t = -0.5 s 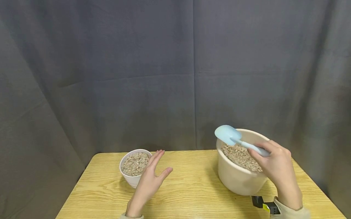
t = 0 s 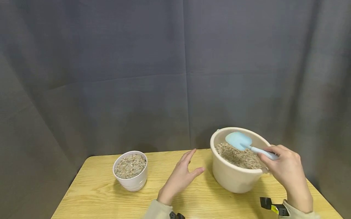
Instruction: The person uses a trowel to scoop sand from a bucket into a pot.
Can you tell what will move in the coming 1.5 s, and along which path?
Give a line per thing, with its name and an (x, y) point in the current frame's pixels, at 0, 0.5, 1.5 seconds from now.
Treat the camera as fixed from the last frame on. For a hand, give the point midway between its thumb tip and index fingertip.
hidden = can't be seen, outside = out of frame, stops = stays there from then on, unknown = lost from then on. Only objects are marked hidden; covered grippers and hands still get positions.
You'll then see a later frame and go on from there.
light blue plastic trowel: (248, 147) (248, 152) (259, 149)
left hand: (199, 154) (215, 147) (217, 146)

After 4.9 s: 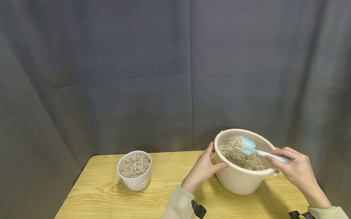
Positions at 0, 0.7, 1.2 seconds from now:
left hand: (219, 148) (175, 148) (135, 153)

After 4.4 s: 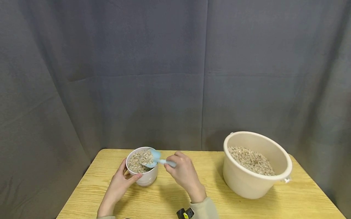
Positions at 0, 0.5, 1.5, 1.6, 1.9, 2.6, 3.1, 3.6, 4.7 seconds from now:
light blue plastic trowel: (157, 160) (153, 157) (149, 156) (148, 156) (147, 155) (154, 149) (159, 150) (157, 148) (178, 145)
right hand: (167, 160) (163, 157) (159, 156) (159, 155) (158, 154) (166, 150) (170, 151) (169, 151) (189, 148)

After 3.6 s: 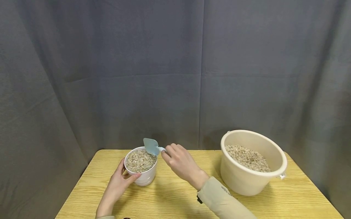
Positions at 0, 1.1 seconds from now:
light blue plastic trowel: (156, 148) (176, 143)
right hand: (167, 150) (187, 146)

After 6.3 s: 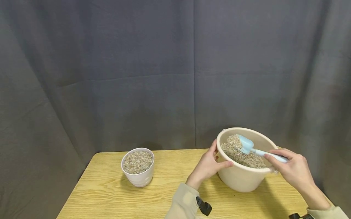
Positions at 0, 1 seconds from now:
light blue plastic trowel: (252, 150) (244, 145)
left hand: (222, 147) (192, 150)
right hand: (261, 152) (255, 147)

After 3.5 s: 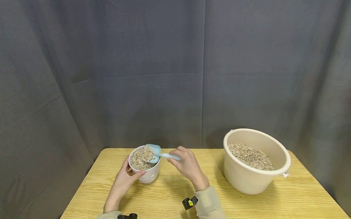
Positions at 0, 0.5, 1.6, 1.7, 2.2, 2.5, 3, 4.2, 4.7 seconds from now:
light blue plastic trowel: (159, 155) (160, 153) (158, 150) (158, 149) (158, 148) (158, 147) (158, 149) (162, 145) (180, 143)
right hand: (170, 155) (170, 154) (169, 154) (169, 154) (169, 152) (169, 153) (168, 153) (172, 149) (189, 145)

